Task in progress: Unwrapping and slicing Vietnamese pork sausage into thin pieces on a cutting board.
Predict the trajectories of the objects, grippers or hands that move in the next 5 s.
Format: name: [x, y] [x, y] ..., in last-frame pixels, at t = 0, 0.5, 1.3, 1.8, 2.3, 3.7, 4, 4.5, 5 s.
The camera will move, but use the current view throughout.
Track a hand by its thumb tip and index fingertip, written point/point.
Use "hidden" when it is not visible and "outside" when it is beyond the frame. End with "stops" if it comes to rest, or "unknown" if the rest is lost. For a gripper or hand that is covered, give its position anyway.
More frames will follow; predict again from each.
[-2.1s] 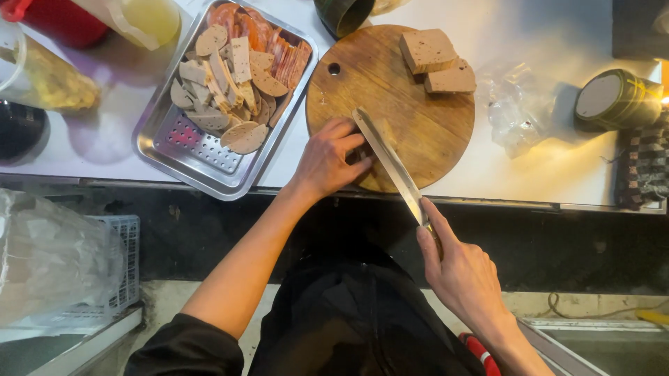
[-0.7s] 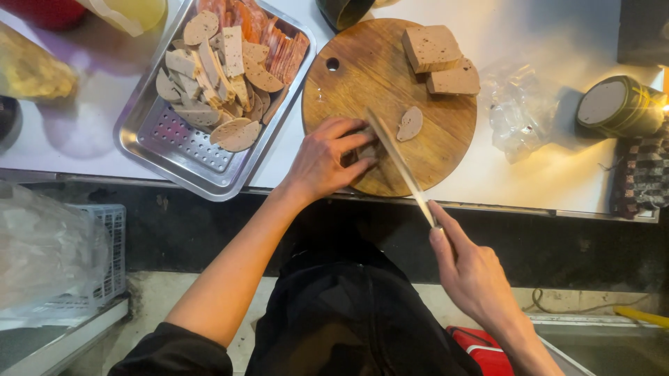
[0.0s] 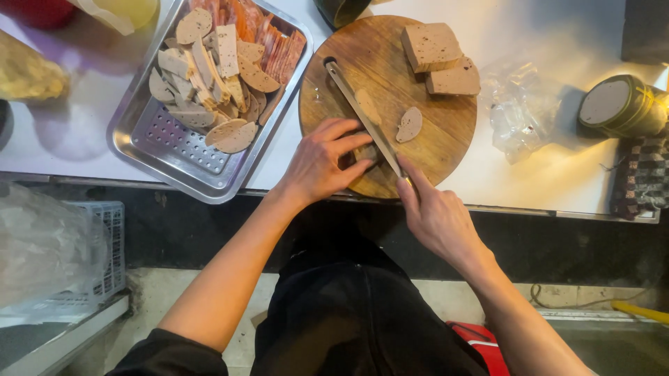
knife with wooden handle: [376, 136] [402, 190] [388, 165] [402, 195] [393, 183] [392, 189] [368, 155] [396, 193] [389, 177]
rounded piece of pork sausage: [362, 155] [354, 157] [362, 157] [353, 159] [347, 160] [344, 162] [351, 162] [344, 162] [346, 158]
left hand: [368, 167]/[369, 142] [365, 163]/[362, 141] [364, 168]/[363, 145] [362, 167]/[359, 145] [358, 168]/[355, 147] [352, 167]/[348, 148] [354, 169]/[352, 148] [352, 166]/[348, 143] [351, 166]/[345, 143]
right hand: [402, 184]/[404, 158] [430, 245]/[428, 209] [415, 217]/[415, 185] [429, 251]/[431, 214] [422, 241]/[422, 204] [423, 244]/[422, 209] [399, 199]/[395, 171] [425, 243]/[422, 209] [411, 214]/[407, 187]

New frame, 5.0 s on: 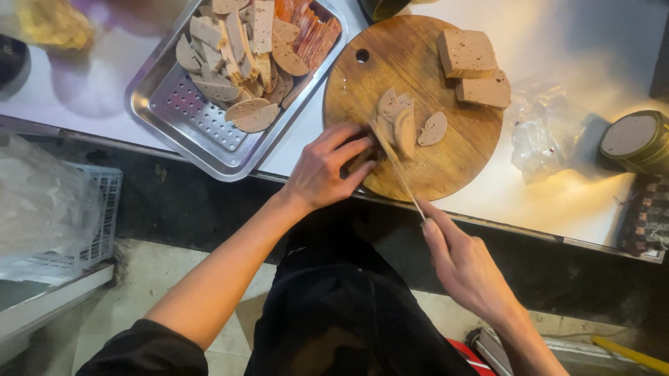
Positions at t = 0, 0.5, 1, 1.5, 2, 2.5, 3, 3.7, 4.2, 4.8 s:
knife with wooden handle: [406, 183] [407, 197] [401, 166] [406, 195] [386, 155] [414, 166] [470, 194] [396, 187] [231, 124] [291, 118]
rounded piece of pork sausage: [365, 157] [360, 158] [360, 160] [359, 163] [361, 161] [400, 131] [409, 126] [367, 105] [178, 79] [176, 95]
small stack of sausage strips: hidden hidden hidden hidden hidden hidden hidden hidden [137, 3] outside
left hand: [368, 166]/[367, 141] [368, 168]/[365, 144] [368, 170]/[368, 143] [368, 173]/[366, 146] [368, 170]/[368, 146] [396, 137]/[411, 115] [389, 102]/[384, 76] [385, 113]/[379, 80] [182, 62]/[159, 38] [170, 16]/outside
right hand: [425, 224]/[422, 195] [429, 249]/[428, 217] [426, 216]/[418, 198] [428, 244]/[419, 222] [412, 200]/[399, 187] [419, 223]/[435, 185] [481, 261]/[466, 239] [408, 216]/[388, 213] [258, 165]/[252, 163] [314, 176]/[312, 167]

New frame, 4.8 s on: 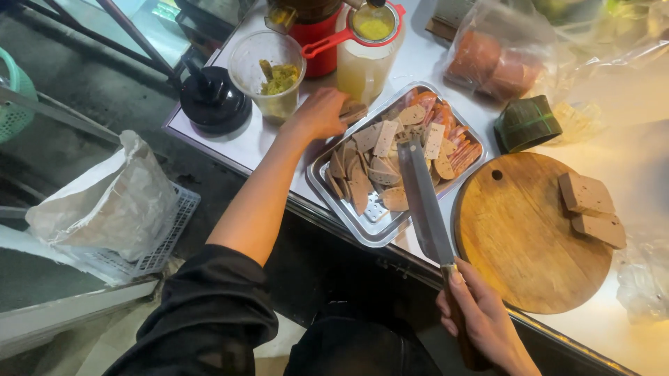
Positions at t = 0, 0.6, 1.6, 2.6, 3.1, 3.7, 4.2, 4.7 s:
knife with wooden handle: [432, 217] [450, 222] [626, 277] [526, 280] [523, 294] [517, 273] [512, 263] [524, 300]
large block of pork sausage: [585, 194] [585, 194] [569, 208] [492, 263] [497, 265] [493, 262] [498, 264] [491, 264]
small stack of sausage strips: [352, 111] [356, 109] [429, 172] stops
left hand: [341, 121]/[345, 105] [350, 120]/[348, 109] [551, 227]/[570, 183] [493, 277]/[491, 251] [495, 276]/[494, 253] [493, 278]/[490, 248] [493, 281]/[493, 252] [491, 277]/[488, 251]
right hand: [452, 271]/[438, 260] [467, 282]/[448, 278] [631, 344]/[602, 315] [537, 347]/[548, 310] [539, 358]/[543, 324] [538, 337]/[541, 302] [533, 319]/[534, 290] [550, 365]/[549, 327]

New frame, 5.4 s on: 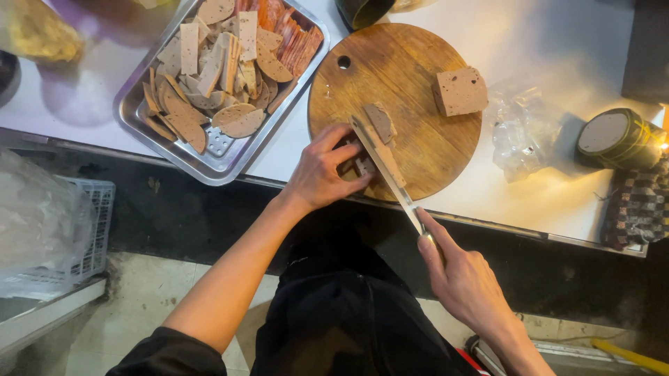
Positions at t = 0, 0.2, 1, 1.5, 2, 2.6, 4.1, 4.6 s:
knife with wooden handle: [396, 185] [375, 147] [387, 173] [372, 153] [392, 190] [393, 193] [373, 147] [401, 196]
right hand: [419, 241]/[422, 207] [400, 193]/[401, 168] [416, 228]/[416, 195] [399, 198]/[399, 170] [418, 241]/[418, 204] [421, 246]/[421, 209] [403, 191]/[400, 168] [429, 247]/[425, 216]

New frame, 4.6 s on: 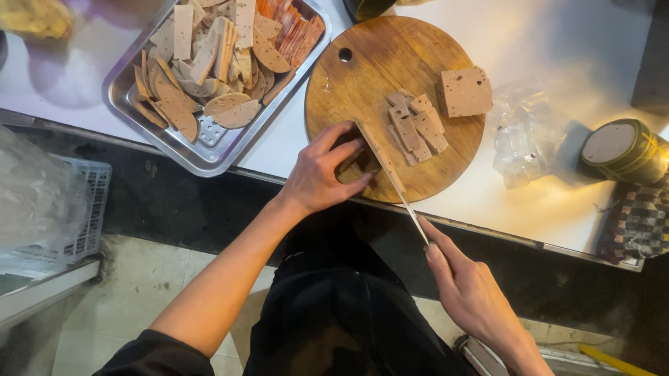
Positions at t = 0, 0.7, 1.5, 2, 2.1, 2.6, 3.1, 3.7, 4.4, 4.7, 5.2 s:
knife with wooden handle: [400, 193] [400, 163] [394, 178] [411, 150] [414, 141] [423, 182] [465, 214] [390, 185] [310, 155] [403, 140] [501, 162]
large block of pork sausage: [363, 160] [364, 157] [358, 163] [366, 154] [395, 138] [433, 129] [433, 126] [372, 102] [162, 105] [195, 118] [195, 118]
left hand: [368, 179]/[360, 142] [368, 178]/[362, 137] [367, 179]/[360, 145] [377, 172]/[368, 131] [396, 161]/[388, 116] [395, 130]/[407, 133] [436, 131]/[405, 76] [391, 115]/[382, 73] [224, 99]/[181, 52] [285, 75]/[242, 17] [319, 99]/[314, 84]
right hand: [427, 248]/[425, 215] [426, 213]/[415, 194] [419, 226]/[417, 207] [438, 203]/[421, 219] [434, 199]/[421, 179] [429, 240]/[446, 198] [492, 261]/[470, 271] [414, 208]/[395, 222] [361, 193]/[357, 221] [451, 200]/[430, 231] [529, 221]/[501, 253]

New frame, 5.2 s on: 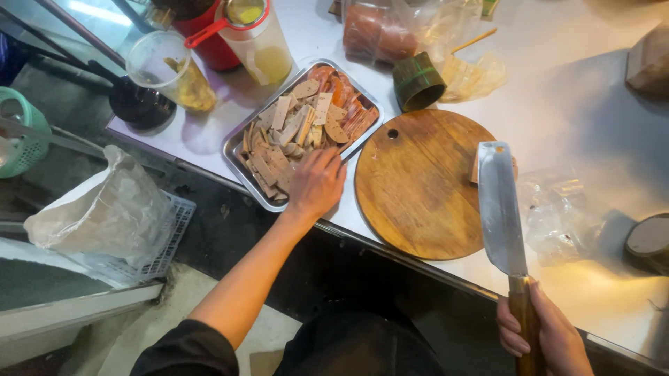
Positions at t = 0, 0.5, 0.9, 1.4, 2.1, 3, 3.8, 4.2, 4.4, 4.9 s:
knife with wooden handle: [505, 225] [532, 228] [473, 213] [425, 229] [426, 226] [424, 236] [411, 211] [428, 246] [414, 217] [431, 250]
small block of pork sausage: [479, 165] [470, 163] [403, 201] [397, 218] [399, 219] [395, 218] [396, 217] [390, 215] stops
left hand: [347, 170]/[344, 159] [451, 175]/[476, 159] [411, 219]/[407, 189] [407, 228]/[407, 206] [405, 227]/[405, 204] [401, 228]/[399, 206] [401, 227]/[399, 204] [399, 224]/[394, 208] stops
right hand: [537, 281]/[513, 311] [555, 285]/[520, 292] [491, 270]/[468, 262] [437, 289]/[448, 256] [441, 278]/[449, 249] [446, 292]/[450, 261] [434, 257]/[438, 232] [451, 301]/[455, 268] [436, 264]/[437, 237] [455, 307]/[458, 273]

